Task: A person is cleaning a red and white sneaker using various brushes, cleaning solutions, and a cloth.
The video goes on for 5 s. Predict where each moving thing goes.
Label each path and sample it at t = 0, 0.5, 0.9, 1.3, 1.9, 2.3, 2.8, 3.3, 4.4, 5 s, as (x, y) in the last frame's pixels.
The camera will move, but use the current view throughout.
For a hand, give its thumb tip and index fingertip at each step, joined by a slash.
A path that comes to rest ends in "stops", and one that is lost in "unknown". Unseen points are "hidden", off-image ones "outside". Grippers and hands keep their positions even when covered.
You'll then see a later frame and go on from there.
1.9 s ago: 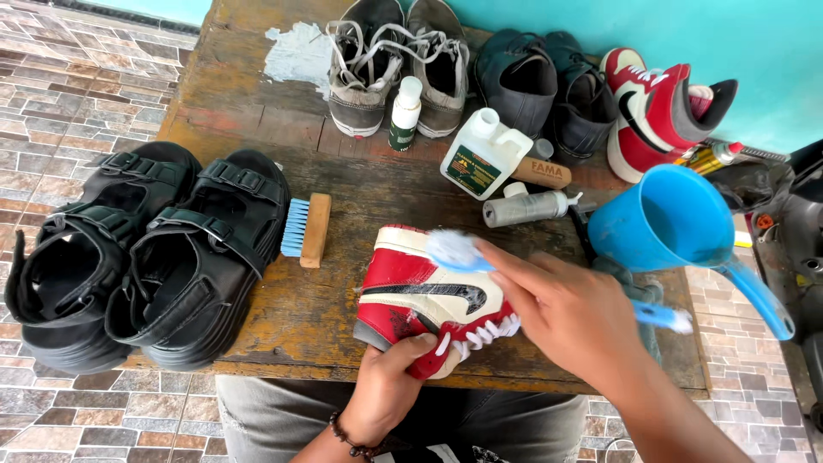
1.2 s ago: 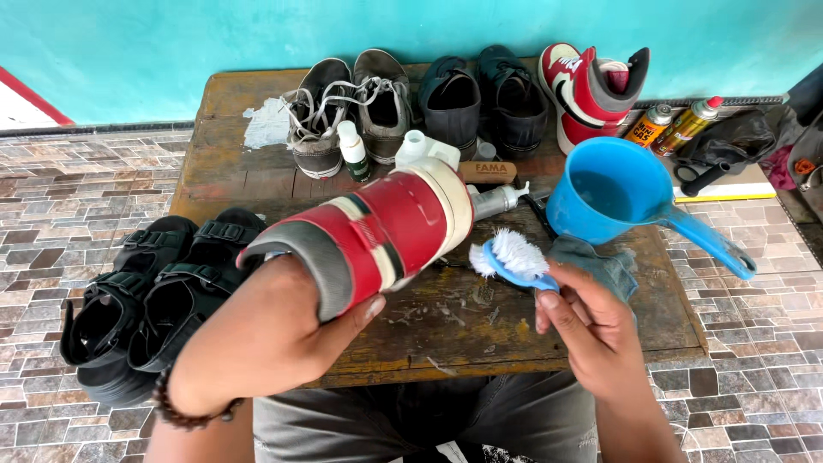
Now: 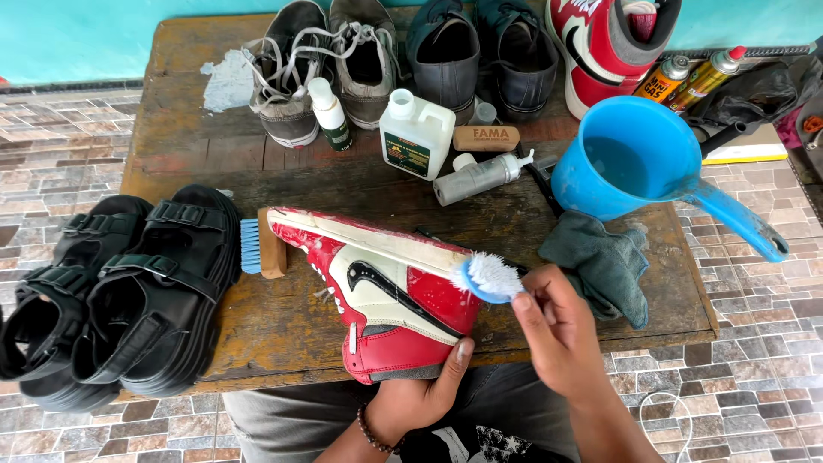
red and white high-top sneaker: (392, 293) (394, 291) (398, 284) (402, 283) (409, 279) (408, 271) (398, 282) (409, 275) stops
blue long-handled brush with white bristles: (512, 288) (540, 288) (513, 276) (520, 248) (412, 202) (383, 159) (573, 288) (595, 291) (575, 292) (572, 303)
left hand: (468, 347)/(473, 325) (475, 340)/(480, 326) (483, 341)/(478, 302) (483, 338)/(471, 318) (483, 337)/(471, 302) (481, 336)/(468, 300) (477, 342)/(474, 337) (486, 336)/(479, 316) (489, 338)/(476, 321) (491, 334)/(471, 326)
right hand: (518, 298)/(520, 308) (520, 285)/(513, 241) (470, 273)/(456, 240) (457, 250)/(443, 211) (350, 202)/(335, 169) (325, 162)/(321, 128) (553, 286)/(554, 253) (536, 281)/(523, 244) (543, 290)/(527, 253) (551, 300)/(540, 263)

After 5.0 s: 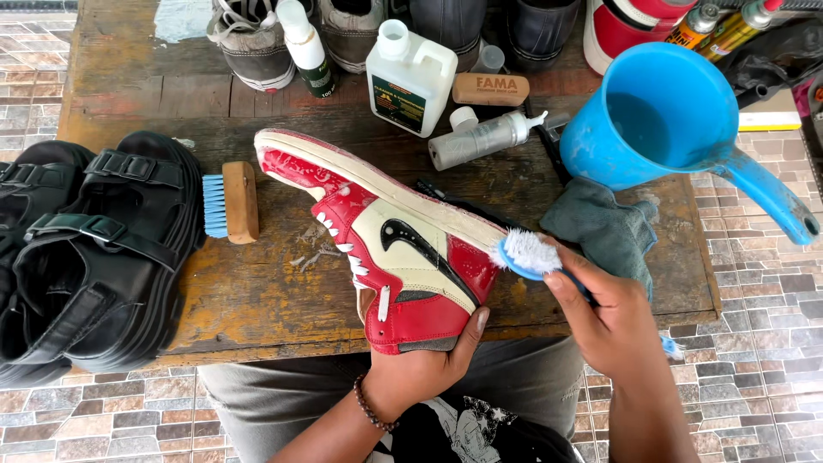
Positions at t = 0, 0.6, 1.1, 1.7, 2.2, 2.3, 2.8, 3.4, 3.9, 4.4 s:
red and white high-top sneaker: (399, 244) (390, 245) (387, 242) (367, 255) (339, 271) (337, 271) (327, 286) (296, 285) (257, 296) (273, 287)
blue long-handled brush with white bristles: (576, 283) (562, 283) (562, 276) (550, 279) (504, 294) (495, 281) (481, 286) (459, 241) (429, 255) (395, 260)
left hand: (485, 315)/(464, 304) (449, 326)/(461, 334) (444, 324)/(469, 313) (387, 336)/(386, 322) (325, 339)/(297, 280) (320, 341)/(291, 278) (267, 349)/(276, 276) (220, 341)/(241, 286) (142, 354)/(186, 293) (173, 325)/(210, 282)
right hand: (553, 279)/(543, 237) (536, 280)/(531, 234) (530, 287)/(539, 246) (535, 288)/(531, 238) (510, 316)/(484, 283) (494, 306)/(465, 292) (491, 306)/(464, 288) (461, 261)/(436, 256) (423, 271)/(406, 271) (411, 266)/(388, 259)

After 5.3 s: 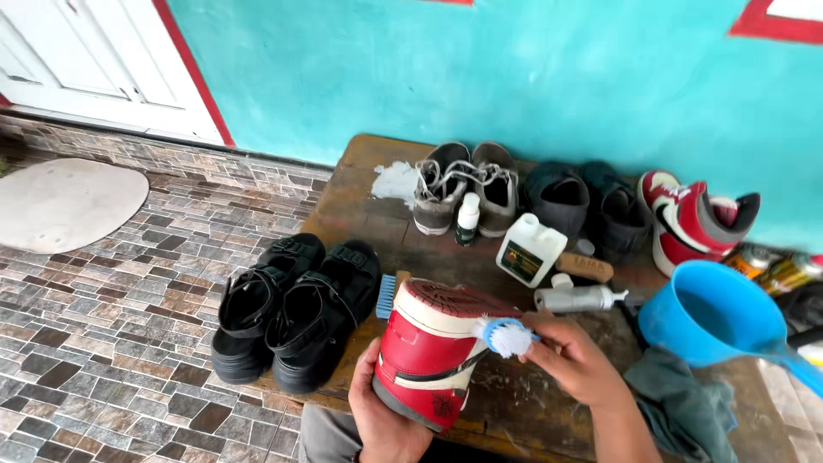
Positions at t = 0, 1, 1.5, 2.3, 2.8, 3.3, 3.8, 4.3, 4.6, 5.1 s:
red and white high-top sneaker: (435, 350) (415, 346) (420, 341) (426, 344) (433, 338) (468, 306) (494, 290) (507, 288) (500, 287) (500, 287)
blue long-handled brush with white bristles: (527, 336) (510, 336) (539, 333) (533, 341) (552, 344) (607, 364) (636, 363) (610, 350) (643, 355) (617, 343)
left hand: (376, 347)/(393, 341) (361, 355)/(390, 333) (364, 354)/(389, 336) (371, 358)/(395, 338) (373, 351)/(390, 339) (432, 348)/(427, 312) (503, 341)/(512, 331) (546, 335)/(532, 354) (532, 336)/(519, 358) (523, 340)/(520, 356)
right hand: (528, 344)/(503, 336) (500, 346)/(491, 345) (519, 346)/(514, 351) (512, 355)/(516, 360) (528, 356)/(535, 366) (601, 370)/(578, 370) (617, 345)/(610, 356) (580, 329)/(563, 294) (601, 331)/(576, 297) (591, 334)/(563, 301)

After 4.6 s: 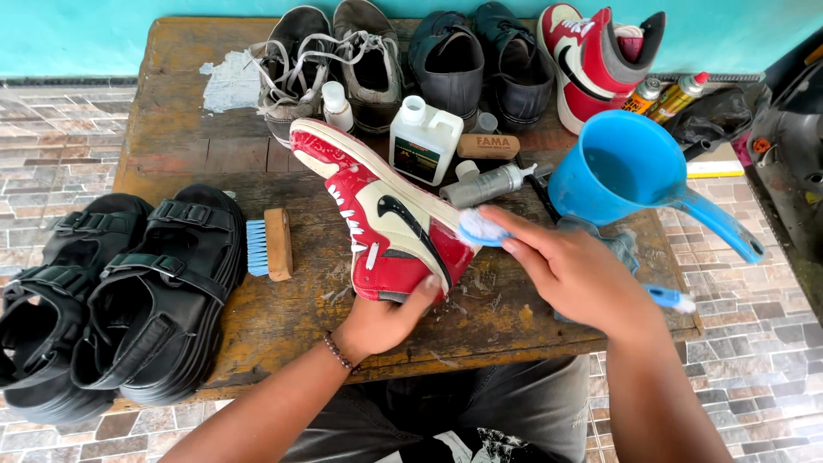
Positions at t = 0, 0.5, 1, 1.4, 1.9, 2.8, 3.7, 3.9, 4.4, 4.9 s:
red and white high-top sneaker: (388, 216) (391, 215) (411, 226) (407, 230) (407, 235) (398, 231) (394, 229) (397, 229) (399, 235) (412, 244)
blue long-handled brush with white bristles: (559, 257) (531, 248) (517, 237) (519, 247) (530, 291) (492, 249) (481, 264) (498, 275) (467, 219) (558, 342)
left hand: (437, 269)/(428, 296) (428, 273)/(429, 291) (426, 298)/(438, 305) (430, 295)/(441, 297) (428, 306)/(439, 311) (440, 299)/(444, 298) (428, 306)/(420, 317) (430, 306)/(425, 313) (430, 305)/(429, 322) (432, 304)/(432, 320)
right hand: (513, 240)/(481, 204) (503, 243)/(468, 212) (499, 248)/(470, 224) (495, 258)/(468, 227) (498, 304)/(474, 270) (458, 251)/(422, 222) (429, 270)/(403, 226) (437, 275)/(408, 233) (421, 221)/(403, 176) (517, 344)/(496, 298)

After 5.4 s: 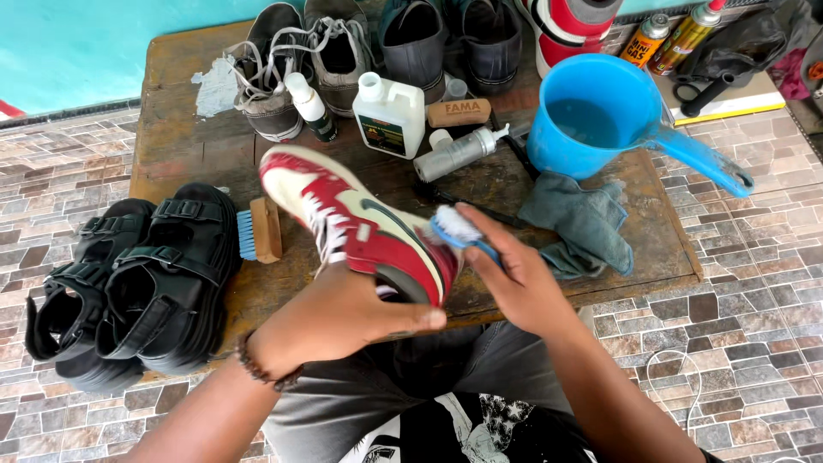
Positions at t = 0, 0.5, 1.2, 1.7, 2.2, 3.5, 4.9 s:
red and white high-top sneaker: (360, 225) (376, 215) (356, 215) (305, 206) (294, 178) (303, 232) (300, 253)
blue long-handled brush with white bristles: (482, 247) (475, 231) (484, 244) (471, 216) (463, 235) (476, 251) (451, 216)
left hand: (439, 309)/(422, 301) (446, 299)/(410, 294) (377, 204)/(314, 234) (318, 179)/(259, 223) (301, 131)/(219, 186) (309, 216)/(277, 268) (322, 260)/(265, 300)
right hand: (473, 251)/(465, 204) (472, 236)/(465, 194) (454, 256)/(439, 191) (435, 251)/(422, 194) (415, 265)/(392, 232) (445, 260)/(404, 202) (434, 233)/(403, 184)

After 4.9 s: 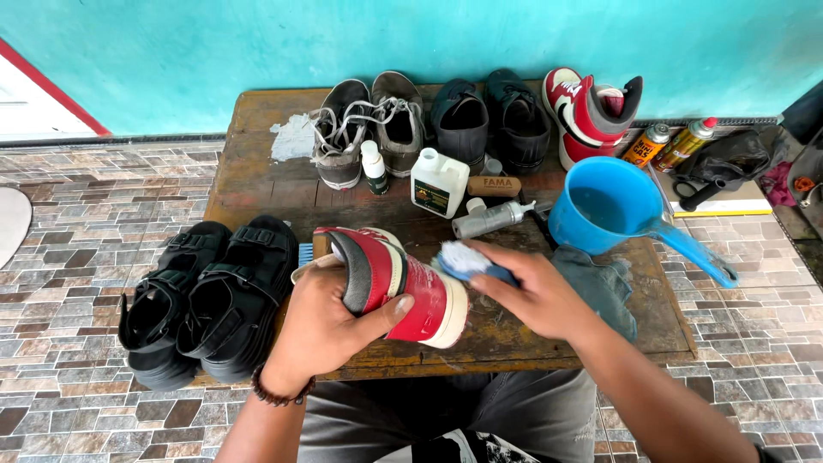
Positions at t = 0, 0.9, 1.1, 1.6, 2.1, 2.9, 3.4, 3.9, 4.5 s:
red and white high-top sneaker: (392, 286) (403, 283) (418, 270) (444, 242) (418, 244) (421, 258) (436, 263) (403, 270) (423, 279)
blue long-handled brush with white bristles: (495, 273) (502, 302) (509, 293) (535, 283) (502, 309) (513, 281) (528, 253) (525, 265) (527, 270)
left hand: (409, 293)/(360, 318) (399, 264)/(367, 315) (421, 246)/(389, 300) (450, 199)/(428, 251) (424, 181)/(393, 233) (434, 203)/(402, 251) (475, 243)/(437, 262) (493, 265)/(469, 276) (394, 321)/(381, 252)
right hand: (480, 284)/(459, 243) (478, 316)/(462, 268) (480, 305)/(482, 255) (517, 284)/(529, 246) (461, 312)/(458, 278) (490, 281)/(504, 242) (518, 260)/(524, 222) (521, 268)/(524, 239) (522, 279)/(530, 246)

